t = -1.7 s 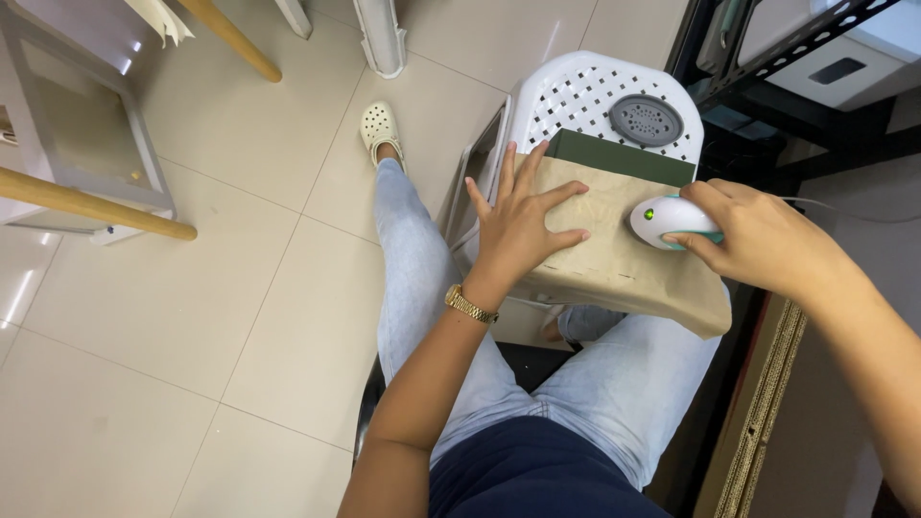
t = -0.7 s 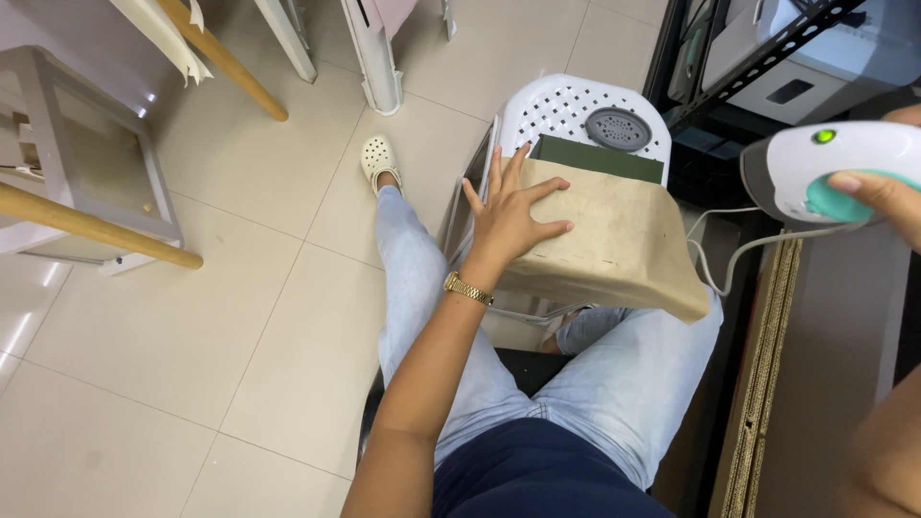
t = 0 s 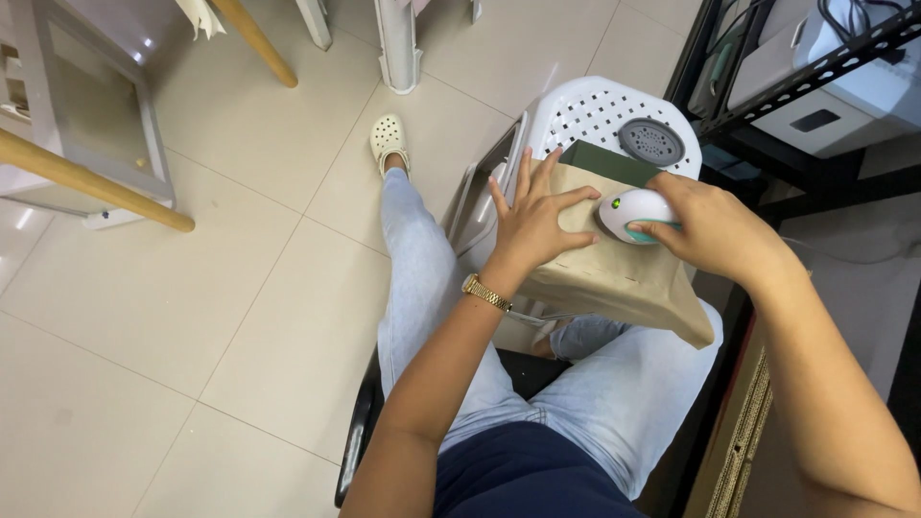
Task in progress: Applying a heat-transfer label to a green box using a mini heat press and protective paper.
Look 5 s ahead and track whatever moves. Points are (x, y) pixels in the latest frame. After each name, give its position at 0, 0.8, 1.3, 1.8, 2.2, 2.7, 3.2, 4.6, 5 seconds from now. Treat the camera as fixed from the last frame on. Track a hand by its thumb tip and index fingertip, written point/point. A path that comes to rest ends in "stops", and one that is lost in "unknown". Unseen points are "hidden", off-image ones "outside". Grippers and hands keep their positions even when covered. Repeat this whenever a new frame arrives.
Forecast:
left hand: (597, 242)/(598, 198) (591, 247)/(598, 192) (591, 246)/(597, 191) (591, 246)/(596, 191) (592, 247)/(597, 181) (592, 246)/(596, 174) stops
right hand: (635, 228)/(656, 212) (644, 224)/(648, 205) (639, 222)/(641, 202) (633, 221)/(637, 200) (636, 226)/(640, 209) (630, 221)/(637, 199) (638, 222)/(639, 204) (638, 230)/(659, 214) (645, 231)/(662, 211)

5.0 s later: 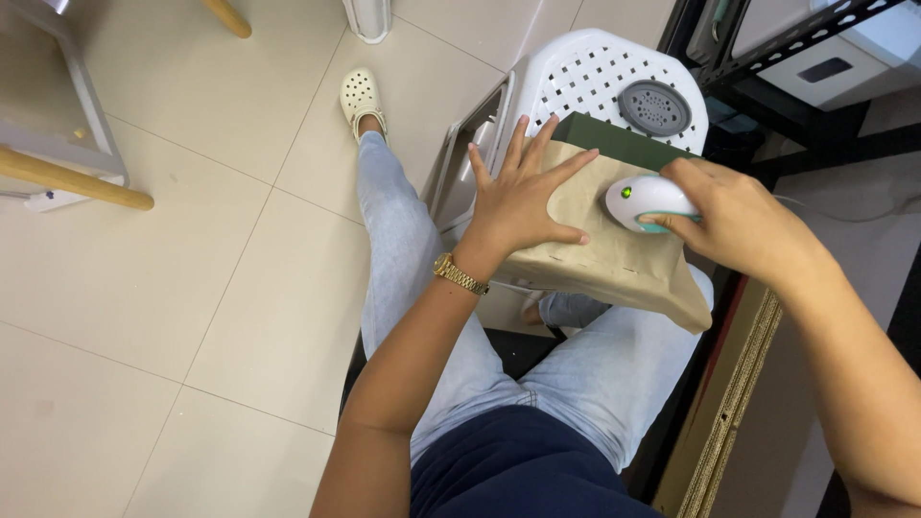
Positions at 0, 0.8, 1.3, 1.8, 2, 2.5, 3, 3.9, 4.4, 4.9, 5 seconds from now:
white and teal mini heat press: (648, 204) (695, 220) (758, 221) (650, 202) (634, 197) (625, 184) (621, 196) (627, 191) (671, 208) (714, 220) (729, 214)
right hand: (648, 219)/(668, 194) (701, 237)/(720, 221) (759, 240)/(775, 214) (644, 221)/(664, 196) (627, 213)/(650, 189) (617, 203)/(635, 178) (614, 208)/(632, 182) (622, 208)/(640, 185) (670, 224)/(684, 202) (710, 240)/(724, 216) (721, 230)/(738, 209)

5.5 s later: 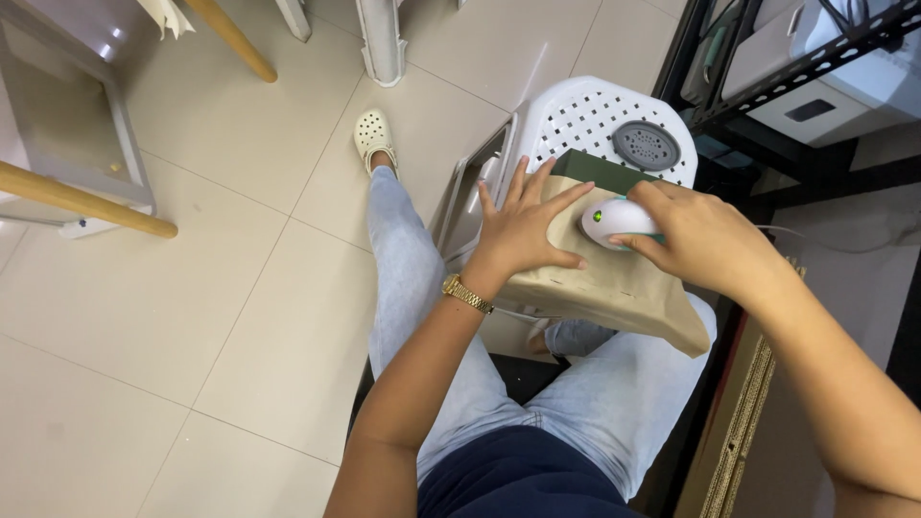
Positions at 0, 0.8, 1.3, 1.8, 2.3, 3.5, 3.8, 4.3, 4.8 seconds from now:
white and teal mini heat press: (620, 223) (614, 229) (615, 223) (618, 218) (622, 229) (656, 238) (684, 247) (743, 254) (626, 226)
right hand: (614, 242)/(641, 218) (610, 242)/(632, 231) (610, 241)/(623, 223) (613, 235)/(627, 214) (617, 246)/(636, 225) (653, 257)/(671, 237) (680, 266)/(697, 243) (739, 271)/(755, 251) (624, 241)/(641, 224)

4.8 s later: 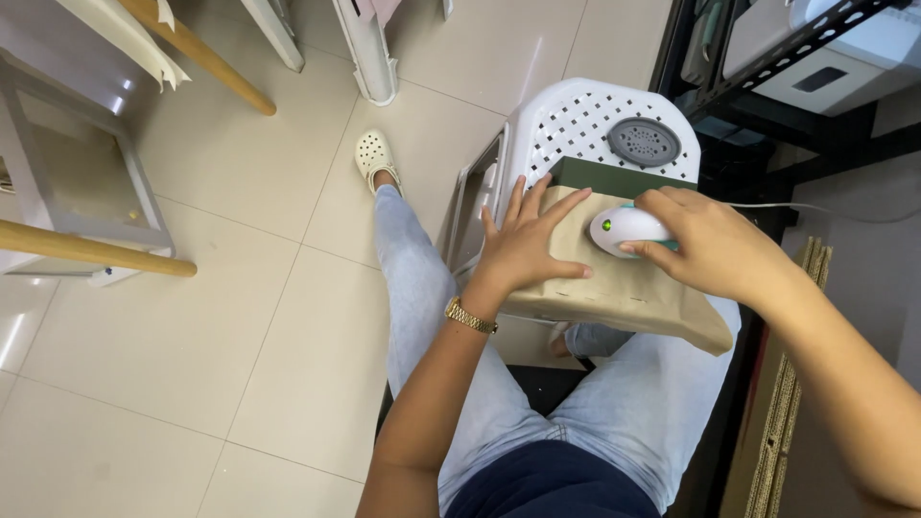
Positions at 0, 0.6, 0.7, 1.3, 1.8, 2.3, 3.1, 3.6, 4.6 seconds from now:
white and teal mini heat press: (629, 230) (622, 230) (622, 230) (617, 226) (617, 218) (614, 219) (615, 217) (638, 228) (611, 228)
left hand: (592, 278)/(588, 191) (590, 279)/(586, 190) (589, 280)/(586, 191) (591, 280)/(587, 188) (586, 270)/(561, 202) (605, 283)/(552, 220) (601, 279)/(547, 222) (601, 278)/(562, 221) (606, 287)/(560, 219)
right hand: (627, 247)/(644, 226) (616, 247)/(639, 234) (613, 244)/(644, 233) (607, 240)/(641, 215) (606, 235)/(641, 211) (602, 212)/(633, 216) (624, 187)/(647, 212) (650, 200)/(678, 227) (613, 205)/(638, 218)

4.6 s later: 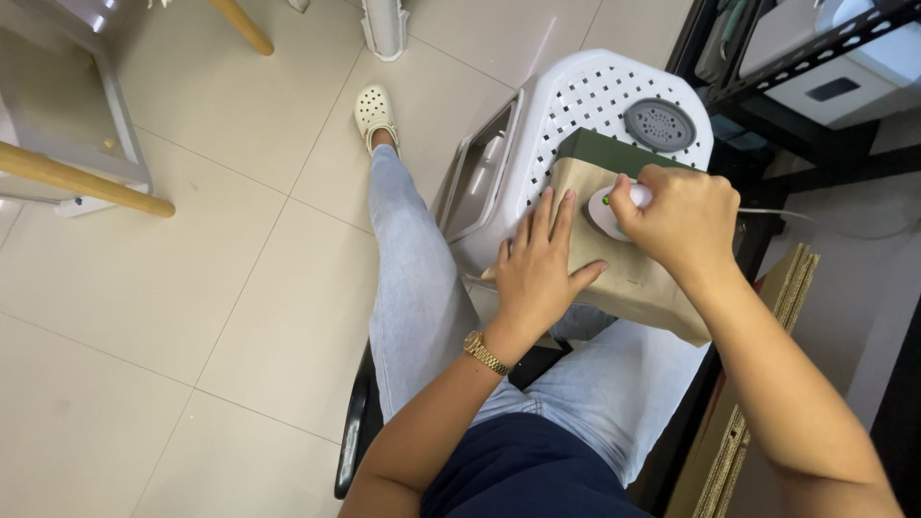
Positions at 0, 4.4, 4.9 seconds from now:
white and teal mini heat press: (619, 207) hidden (681, 206)
brown protective paper sheet: (607, 248) (609, 196) (615, 206)
left hand: (606, 268)/(569, 193) (533, 116)/(506, 77) (593, 264)/(576, 197)

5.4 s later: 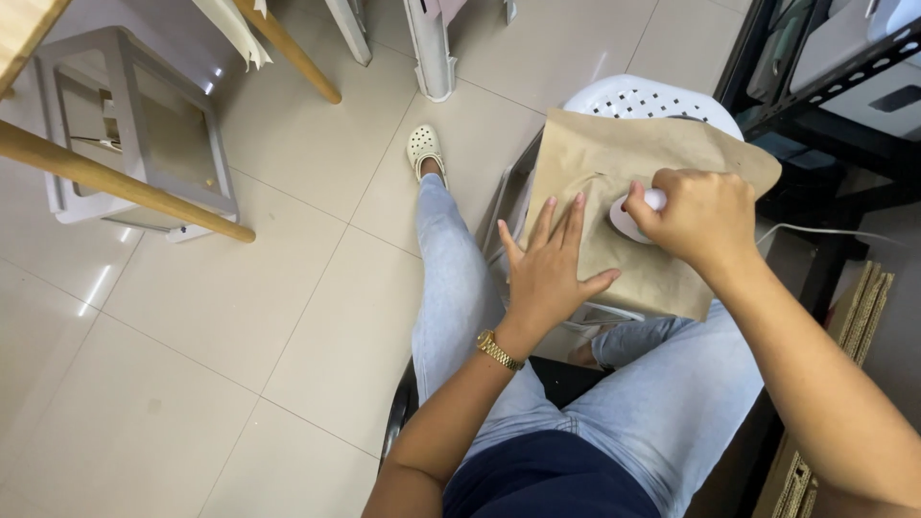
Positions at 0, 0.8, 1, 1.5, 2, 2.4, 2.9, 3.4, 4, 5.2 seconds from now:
white and teal mini heat press: (639, 213) (638, 211) (657, 223) (727, 245) (643, 227) (637, 215) (636, 227) (633, 213) (638, 219) (712, 243)
right hand: (641, 185)/(674, 213) (644, 186)/(678, 217) (663, 200)/(695, 225) (734, 221)/(770, 252) (650, 199)/(677, 221) (642, 201)/(666, 214) (645, 206)/(669, 227) (649, 189)/(668, 218) (649, 196)/(673, 228) (729, 223)/(757, 256)

